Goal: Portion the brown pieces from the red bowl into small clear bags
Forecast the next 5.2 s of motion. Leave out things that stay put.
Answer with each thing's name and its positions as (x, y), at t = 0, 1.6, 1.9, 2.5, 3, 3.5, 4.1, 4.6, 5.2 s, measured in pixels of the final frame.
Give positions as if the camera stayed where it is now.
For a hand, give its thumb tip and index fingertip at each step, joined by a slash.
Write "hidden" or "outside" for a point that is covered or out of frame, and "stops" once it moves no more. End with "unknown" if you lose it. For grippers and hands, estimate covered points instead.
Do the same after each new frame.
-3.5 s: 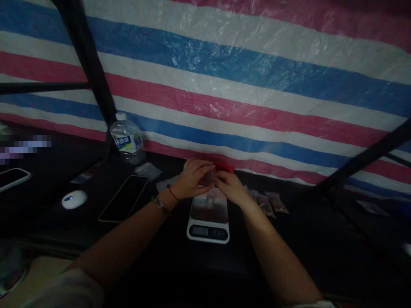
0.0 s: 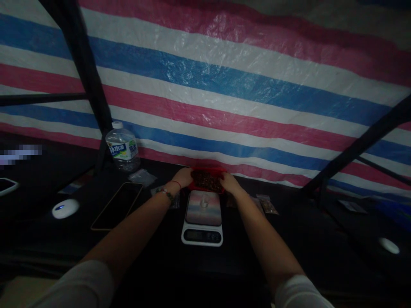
small clear measuring cup: (204, 203) (204, 203) (204, 203) (205, 199) (203, 178) (201, 180) (199, 180) stops
left hand: (194, 178)/(198, 175) (201, 180)/(200, 182) (202, 181)/(201, 182) (206, 209)/(207, 201) (203, 181)/(205, 175) (204, 184)/(204, 177) (202, 183)/(203, 176) stops
right hand: (220, 177)/(218, 175) (205, 178)/(203, 178) (208, 176)/(205, 176) (201, 187)/(196, 181) (207, 185)/(202, 185) (209, 176)/(204, 174) (205, 177)/(198, 173) (208, 174)/(199, 173) (206, 177)/(202, 177)

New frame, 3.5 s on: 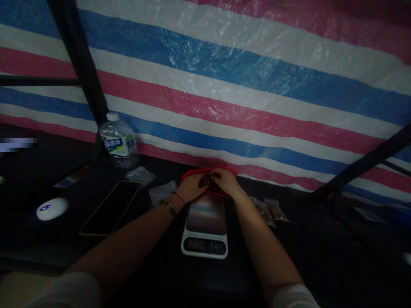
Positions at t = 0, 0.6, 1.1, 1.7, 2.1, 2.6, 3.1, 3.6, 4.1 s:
left hand: (207, 186)/(208, 178) (205, 184)/(207, 177) (204, 184)/(205, 174) (204, 184)/(207, 174) (202, 179)/(201, 169) (200, 176)/(198, 169) (203, 178)/(201, 169) (203, 180)/(199, 170) (204, 183)/(203, 177)
right hand: (213, 177)/(208, 175) (209, 178)/(201, 173) (213, 175)/(203, 173) (211, 178)/(205, 178) (214, 179)/(207, 177) (203, 188)/(197, 186) (208, 186)/(203, 185) (211, 185)/(206, 184) (209, 178)/(203, 174)

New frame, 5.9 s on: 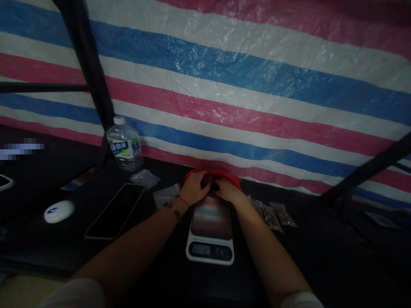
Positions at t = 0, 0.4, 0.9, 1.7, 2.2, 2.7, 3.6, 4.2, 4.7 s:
right hand: (214, 192)/(210, 187) (218, 189)/(212, 189) (210, 178)/(204, 178) (212, 178)/(207, 177) (211, 190)/(208, 187) (215, 185)/(210, 186) (211, 178)/(205, 178) (216, 179)/(209, 176) (214, 183)/(209, 181)

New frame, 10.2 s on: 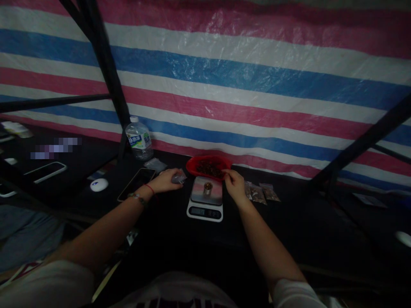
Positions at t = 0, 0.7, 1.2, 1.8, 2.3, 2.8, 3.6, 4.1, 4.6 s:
small clear plastic bag: (179, 178) (162, 180) (162, 180) (190, 171) (208, 178) (204, 172) (199, 170) stops
left hand: (182, 186)/(182, 177) (169, 184)/(167, 175) (169, 185)/(168, 176) (194, 176)/(193, 165) (214, 185)/(217, 169) (205, 180)/(209, 165) (203, 178)/(206, 163) (203, 176)/(203, 163) (203, 175)/(202, 165)
right hand: (226, 175)/(220, 172) (186, 199)/(185, 195) unknown

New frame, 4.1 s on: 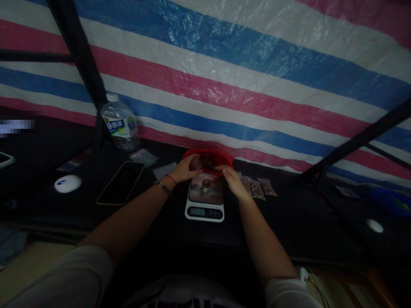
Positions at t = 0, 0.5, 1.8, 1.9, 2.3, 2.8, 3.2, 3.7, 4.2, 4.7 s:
small clear plastic bag: (195, 163) (195, 164) (188, 160) (184, 159) (183, 159) (191, 163) (189, 168) (177, 170) hidden hidden
small clear measuring cup: (206, 184) (209, 184) (214, 178) (211, 184) (209, 183) (209, 183) (209, 183) (206, 179) (203, 158) (201, 162)
left hand: (202, 172)/(201, 157) (202, 171)/(200, 159) (196, 162)/(195, 155) (192, 159)/(191, 152) (191, 158)/(190, 153) (196, 167)/(197, 160) (193, 176)/(195, 169) (208, 184)/(210, 177) (205, 162)/(204, 161) (205, 164)/(204, 164)
right hand: (222, 170)/(214, 170) (206, 191)/(205, 180) (211, 184)/(210, 174) (210, 189)/(210, 177) (210, 164)/(206, 163) (211, 170)/(205, 166) (210, 169)/(206, 169) (207, 163)/(205, 162) (207, 168)/(204, 168) (209, 163)/(205, 162)

